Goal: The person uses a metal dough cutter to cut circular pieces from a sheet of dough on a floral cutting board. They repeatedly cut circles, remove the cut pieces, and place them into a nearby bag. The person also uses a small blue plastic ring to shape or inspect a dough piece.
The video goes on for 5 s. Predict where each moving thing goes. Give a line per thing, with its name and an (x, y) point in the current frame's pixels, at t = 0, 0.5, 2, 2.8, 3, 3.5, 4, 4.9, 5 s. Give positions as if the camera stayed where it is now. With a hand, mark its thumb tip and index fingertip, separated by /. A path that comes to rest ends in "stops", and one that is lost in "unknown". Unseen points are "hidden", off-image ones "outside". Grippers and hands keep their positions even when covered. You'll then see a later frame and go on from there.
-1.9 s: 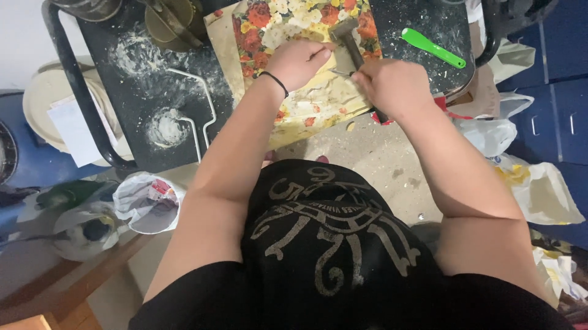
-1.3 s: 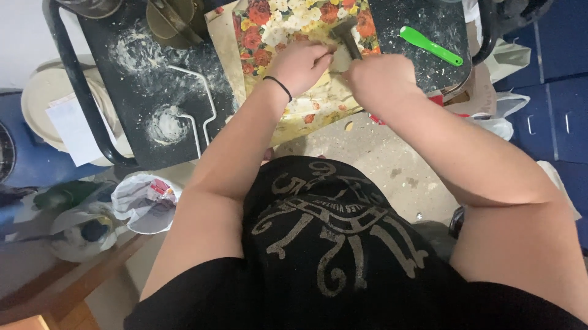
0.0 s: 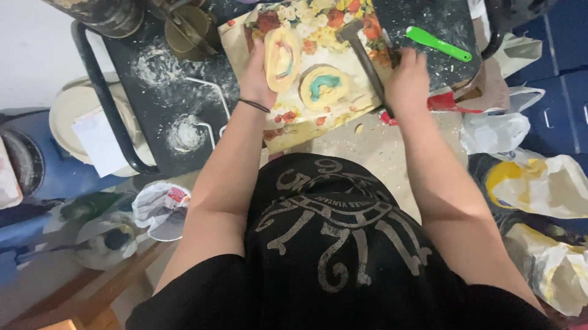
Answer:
yellow plaster mold with pink and teal groove: (282, 58) (282, 66) (338, 72) (308, 74) (305, 71) (317, 62) (312, 61) stops
small metal knife: hidden hidden hidden hidden hidden (371, 70) (338, 74) stops
left hand: (259, 38)/(284, 33) (257, 47)/(295, 44) (323, 60)/(333, 41) (299, 59)/(308, 45) (301, 57)/(302, 47) (310, 46)/(302, 42) (301, 46)/(303, 34) stops
right hand: (390, 65)/(396, 55) (309, 112)/(310, 70) (383, 101)/(381, 87) (371, 72)/(368, 72) (400, 69)/(402, 51) (376, 74)/(369, 60) (349, 75)/(366, 87) (362, 83)/(359, 79) (356, 80)/(358, 78)

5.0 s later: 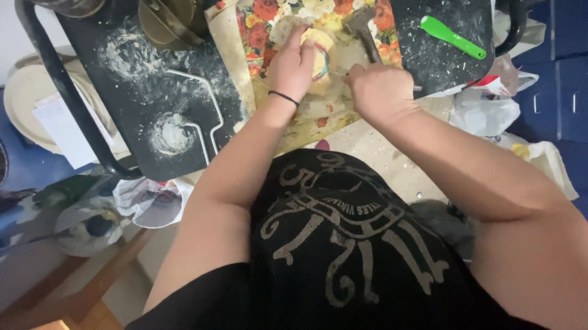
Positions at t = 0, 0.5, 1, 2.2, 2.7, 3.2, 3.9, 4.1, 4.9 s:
small metal knife: (340, 75) (342, 78) (350, 76) (332, 70) (349, 72) (349, 62) (339, 60) (339, 62) (331, 70)
right hand: (364, 83)/(366, 80) (347, 85)/(348, 97) (359, 79)/(370, 92) (340, 78)/(338, 98) (364, 77)/(367, 98) (378, 80)/(375, 77) (376, 72)/(369, 65) (375, 76)/(367, 68) (337, 73)/(339, 96)

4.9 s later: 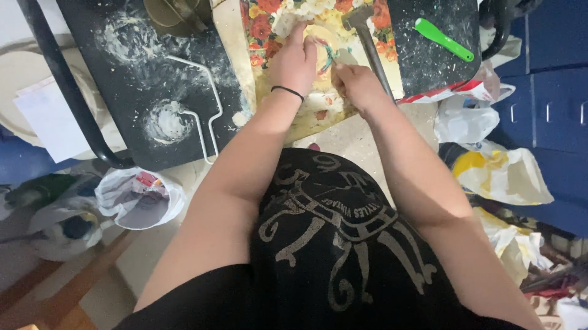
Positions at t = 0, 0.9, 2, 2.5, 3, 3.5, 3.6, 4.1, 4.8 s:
yellow plaster mold with pink and teal groove: (321, 52) (323, 54) (321, 61) (318, 60) (314, 61) (318, 64) stops
small metal knife: (333, 61) (337, 67) (357, 74) (342, 78) (331, 64) (344, 55) (345, 60) (342, 73) (338, 73)
left hand: (306, 39)/(304, 24) (308, 41)/(309, 23) (319, 66)/(308, 35) (318, 70)/(306, 38) (316, 70)/(302, 37) (320, 71)/(300, 37) (320, 73)/(306, 40) (317, 71)/(310, 41) (318, 75)/(309, 48)
right hand: (338, 65)/(339, 87) (363, 94)/(357, 85) (361, 74)/(354, 85) (351, 90)/(351, 95) (341, 86)/(343, 90) (349, 60)/(348, 74) (352, 61)/(355, 74) (359, 87)/(358, 93) (336, 79)/(346, 95)

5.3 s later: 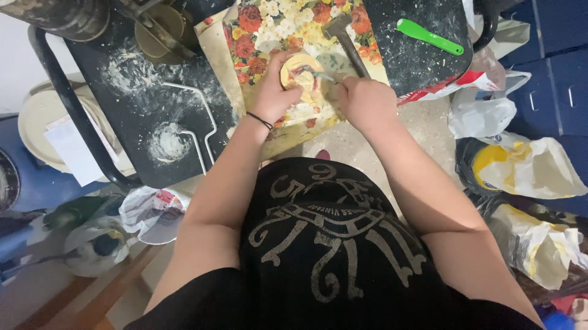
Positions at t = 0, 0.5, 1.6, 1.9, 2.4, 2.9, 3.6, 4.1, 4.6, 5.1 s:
yellow plaster mold with pink and teal groove: (302, 75) (305, 75) (299, 69) (300, 68) (298, 66) (295, 63) stops
small metal knife: (329, 78) (326, 72) (386, 60) (329, 88) (320, 87) (313, 81) stops
left hand: (297, 90)/(297, 54) (297, 83)/(298, 52) (300, 81)/(285, 49) (301, 91)/(285, 45) (303, 86)/(281, 47) (301, 81)/(276, 45) stops
right hand: (341, 85)/(348, 99) (341, 75)/(350, 95) (386, 69)/(385, 56) (341, 99)/(336, 86) (335, 107)/(332, 94) (322, 106)/(326, 88) (311, 92)/(309, 97) (314, 94)/(320, 98) (305, 89)/(314, 95) (313, 82)/(305, 96)

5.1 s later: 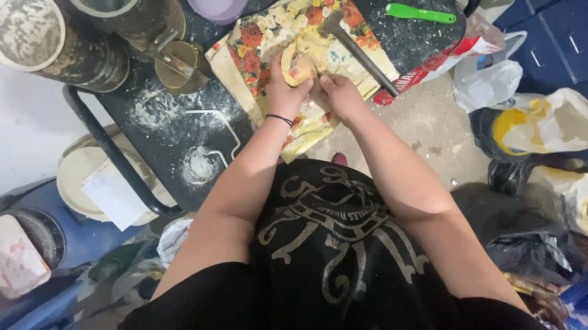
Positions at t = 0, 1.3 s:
yellow plaster mold with pink and teal groove: (300, 64) (431, 26)
small metal knife: (319, 76) (452, 41)
left hand: (309, 80)/(281, 50) (432, 11)/outside
right hand: (322, 76)/(317, 91) (454, 39)/(454, 47)

